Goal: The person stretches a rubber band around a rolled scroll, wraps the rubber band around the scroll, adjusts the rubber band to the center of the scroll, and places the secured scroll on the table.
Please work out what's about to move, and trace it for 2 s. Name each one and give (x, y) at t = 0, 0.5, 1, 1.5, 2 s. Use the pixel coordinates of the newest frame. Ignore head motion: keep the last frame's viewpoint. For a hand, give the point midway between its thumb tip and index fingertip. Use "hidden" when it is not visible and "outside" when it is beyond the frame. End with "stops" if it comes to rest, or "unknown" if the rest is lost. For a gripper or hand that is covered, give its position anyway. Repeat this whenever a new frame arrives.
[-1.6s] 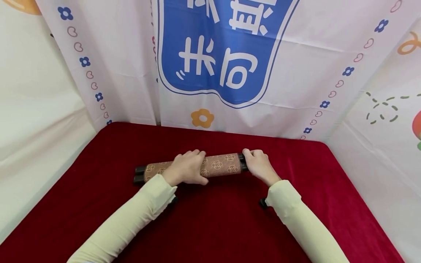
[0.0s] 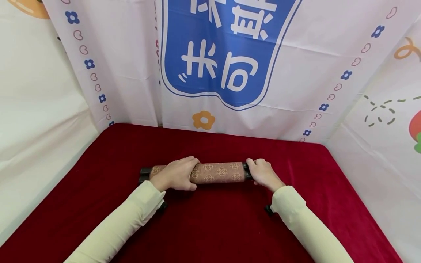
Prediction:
rolled brown patterned scroll with dark ends: (197, 173) (202, 169) (209, 156) (215, 153) (215, 153)
thin rubber band: (197, 172) (204, 168) (212, 155) (218, 152) hidden
left hand: (193, 175) (198, 171) (205, 156) (209, 152) (211, 150)
right hand: (244, 166) (248, 165) (256, 169) (251, 177) (247, 177)

